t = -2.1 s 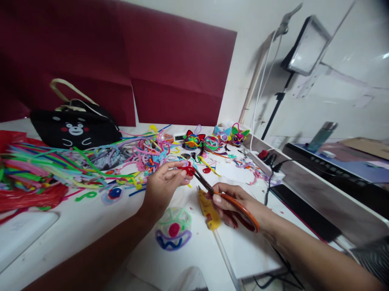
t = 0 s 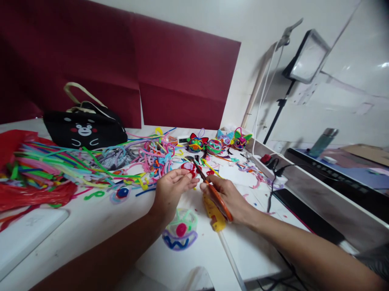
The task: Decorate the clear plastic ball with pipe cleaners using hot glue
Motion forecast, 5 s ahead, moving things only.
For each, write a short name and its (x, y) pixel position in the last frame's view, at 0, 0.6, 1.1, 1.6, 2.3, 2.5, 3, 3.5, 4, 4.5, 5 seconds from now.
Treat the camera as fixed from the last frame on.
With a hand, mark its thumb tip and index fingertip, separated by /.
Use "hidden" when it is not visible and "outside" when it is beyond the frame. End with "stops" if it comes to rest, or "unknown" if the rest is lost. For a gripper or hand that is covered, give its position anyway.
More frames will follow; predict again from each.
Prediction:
orange-handled scissors: (213, 192) (235, 193) (236, 199) stops
small red pipe cleaner coil: (193, 173) (195, 177) (203, 182) (205, 189) (206, 191) (207, 189) (206, 188) (207, 190) (210, 195) (207, 191) (205, 189)
left hand: (194, 174)/(189, 173) (197, 176)/(192, 175) (205, 182)/(201, 180) (207, 191)/(206, 188) (208, 191)/(204, 196) (208, 189)/(203, 196) (205, 187)/(204, 193) (206, 191)/(207, 196) (207, 195)/(209, 202) (206, 189)/(205, 198) (207, 188)/(203, 198)
right hand: (197, 185)/(207, 194) (235, 195)/(231, 189) (207, 183)/(208, 187) (213, 188)/(211, 190) (212, 189)/(209, 193) (212, 189)/(208, 192) (210, 191)/(207, 191) (212, 190)/(210, 195) (216, 197)/(216, 201) (214, 194)/(213, 196) (212, 191)/(208, 192)

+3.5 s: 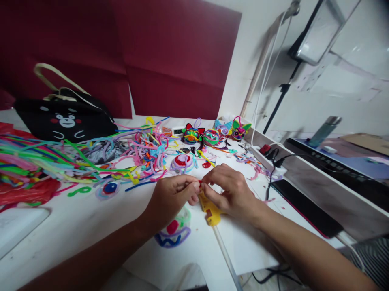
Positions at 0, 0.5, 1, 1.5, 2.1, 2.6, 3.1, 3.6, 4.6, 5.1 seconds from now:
small red pipe cleaner coil: (200, 185) (202, 190) (200, 185) (197, 184) (193, 177) (194, 180) (184, 172) (179, 182) hidden hidden
small red pipe cleaner coil: (216, 177) (216, 177) (216, 177) (216, 177) (216, 177) (216, 177) (216, 177) (217, 176) (196, 177) (197, 178)
left hand: (199, 185)/(200, 191) (200, 190)/(202, 198) (199, 184)/(198, 193) (199, 182)/(195, 193) (194, 176)/(193, 184) (194, 178)/(193, 191) (185, 170)/(183, 179) (178, 179)/(175, 188) (194, 180)/(191, 183) (193, 179)/(190, 185)
right hand: (205, 186)/(203, 190) (209, 193)/(209, 197) (207, 189)/(206, 191) (205, 186)/(201, 187) (201, 183)/(199, 183) (202, 184)/(201, 188) (218, 168)/(217, 170) (221, 176)/(215, 177) (200, 181)/(201, 178) (199, 183)/(201, 181)

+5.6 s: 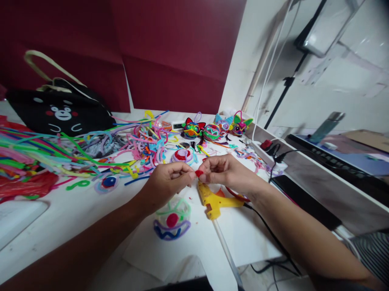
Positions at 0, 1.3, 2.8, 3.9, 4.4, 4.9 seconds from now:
left hand: (194, 176)/(191, 182) (195, 181)/(194, 186) (191, 175)/(192, 181) (190, 170)/(191, 175) (191, 174)/(195, 178) (189, 172)/(192, 174)
right hand: (199, 182)/(203, 179) (198, 183)/(203, 183) (198, 180)/(203, 182) (195, 174)/(198, 174) (200, 178)/(201, 181) (196, 173)/(200, 175)

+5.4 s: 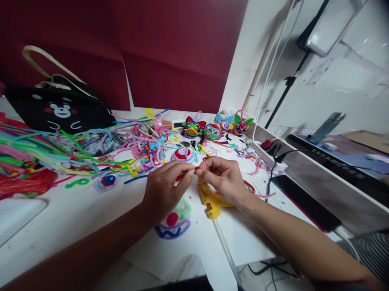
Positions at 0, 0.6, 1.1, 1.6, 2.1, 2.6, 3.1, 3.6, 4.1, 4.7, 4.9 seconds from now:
small red pipe cleaner coil: (196, 169) (196, 166) (195, 170) (196, 171) (196, 171) (197, 172) (197, 173) (199, 177) (203, 185) (196, 170) (197, 170)
left hand: (191, 171)/(194, 170) (191, 171)/(192, 174) (192, 173)/(191, 180) (191, 171)/(193, 176) (193, 171)/(193, 175) (193, 172)/(193, 176) (195, 173)/(195, 176) (196, 175)/(196, 179) (199, 185)/(203, 187) (195, 171)/(195, 175) (195, 171)/(194, 175)
right hand: (195, 171)/(200, 174) (193, 169)/(200, 172) (198, 170)/(200, 171) (198, 173)/(200, 173) (199, 173)/(201, 172) (199, 173)/(200, 173) (201, 175)/(201, 175) (202, 178)/(202, 179) (207, 186)/(205, 186) (198, 175)/(200, 176) (198, 174)/(200, 175)

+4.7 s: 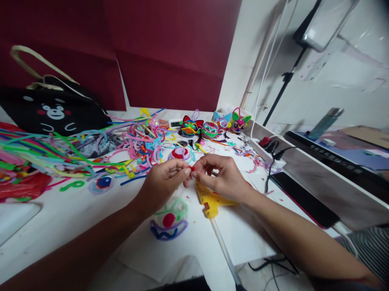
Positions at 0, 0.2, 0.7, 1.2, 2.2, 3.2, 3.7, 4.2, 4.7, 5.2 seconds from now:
small red pipe cleaner coil: (192, 170) (193, 169) (193, 173) (190, 169) (191, 172) (186, 188) (182, 195) (183, 190) (187, 180) (187, 181)
clear plastic ball with green, blue and purple pipe cleaner face: (169, 219) (169, 219) (169, 219) (169, 219) (169, 219) (169, 219) (169, 219) (168, 201) (178, 187) (179, 187)
left hand: (191, 171)/(191, 175) (191, 171)/(190, 175) (190, 173)/(190, 179) (191, 167)/(191, 176) (197, 179)/(197, 170) (167, 245)/(172, 194) (166, 247)/(175, 200) (167, 215)/(171, 181) (176, 197)/(180, 170) (178, 197)/(180, 170)
right hand: (194, 175)/(196, 176) (194, 174)/(196, 175) (197, 175)/(196, 182) (191, 176)/(196, 174) (193, 175)/(198, 176) (191, 192)/(193, 190) (184, 199)/(191, 196) (185, 193)/(190, 192) (188, 183)/(195, 184) (191, 183)/(196, 185)

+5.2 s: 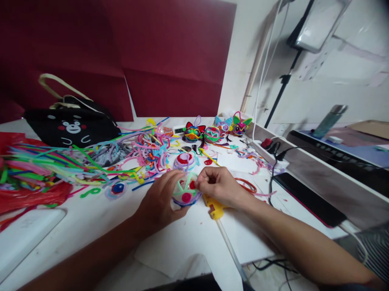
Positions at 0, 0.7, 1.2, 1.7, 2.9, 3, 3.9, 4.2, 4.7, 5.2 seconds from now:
small red pipe cleaner coil: (193, 184) (191, 185) (191, 186) (192, 187) (194, 187) (193, 187) (179, 184) stops
clear plastic ball with green, blue and purple pipe cleaner face: (185, 190) (184, 188) (184, 189) (185, 189) (191, 187) (189, 187) (178, 186) stops
left hand: (185, 200)/(185, 175) (184, 198)/(184, 175) (183, 200)/(183, 177) (189, 204)/(184, 175) (194, 183)/(184, 168) (193, 183)/(182, 168) (181, 181)/(178, 169) (182, 182)/(179, 171) (183, 183)/(179, 172) (183, 183)/(181, 174)
right hand: (196, 187)/(201, 188) (193, 187)/(197, 167) (193, 189)/(195, 167) (194, 190)/(196, 167) (197, 186)/(198, 167) (197, 183)/(198, 167) (197, 182)/(194, 172) (196, 184)/(193, 174) (196, 197)/(192, 174) (194, 197)/(192, 175)

